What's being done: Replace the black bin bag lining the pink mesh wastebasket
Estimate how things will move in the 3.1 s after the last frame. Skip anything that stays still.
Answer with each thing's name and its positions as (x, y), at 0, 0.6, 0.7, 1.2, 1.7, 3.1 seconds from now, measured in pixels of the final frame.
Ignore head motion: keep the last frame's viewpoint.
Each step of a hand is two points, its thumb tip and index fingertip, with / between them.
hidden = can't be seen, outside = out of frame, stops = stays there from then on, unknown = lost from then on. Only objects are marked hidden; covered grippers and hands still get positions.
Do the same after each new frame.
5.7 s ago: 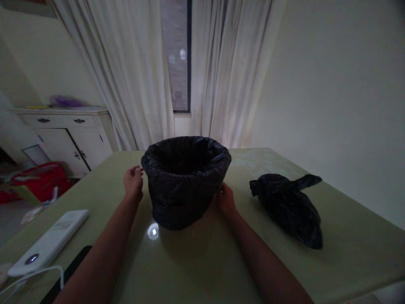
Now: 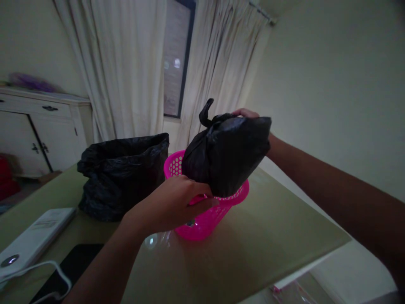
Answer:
black bin bag with twisted ends: (225, 154) (218, 178) (218, 179) (220, 180) (216, 178) (209, 172)
left hand: (215, 201)/(211, 206) (198, 167)/(195, 163) (193, 168)/(195, 164) (188, 160)/(190, 158) (179, 151)/(181, 154) (182, 154)/(180, 155)
right hand: (227, 130)/(225, 124) (206, 154)/(198, 145) (204, 154)/(195, 149) (204, 154)/(206, 161) (207, 150)/(215, 158) (221, 136)/(220, 141)

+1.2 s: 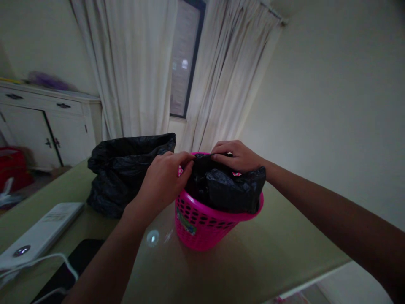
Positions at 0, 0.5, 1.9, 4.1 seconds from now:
black bin bag with twisted ends: (225, 184) (221, 182) (214, 176) (209, 201)
left hand: (193, 163)/(196, 161) (185, 154)/(187, 156) (188, 157)/(186, 158) (159, 199)/(171, 156)
right hand: (210, 158)/(211, 164) (213, 154)/(220, 162) (227, 139)/(226, 144) (280, 225)/(271, 218)

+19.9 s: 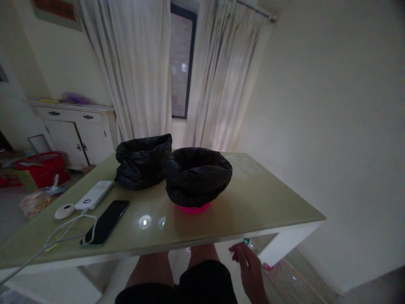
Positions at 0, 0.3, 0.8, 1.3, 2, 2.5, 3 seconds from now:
black bin bag with twisted ends: (197, 176) (197, 176) (199, 168) (198, 168) (205, 152) (209, 155) (209, 151)
right hand: (238, 244)/(231, 251) (234, 165)/(229, 171) (222, 156)/(220, 150) (192, 148)/(189, 144) (253, 131)/(248, 127) (180, 138)/(183, 126) (182, 131)/(183, 111)

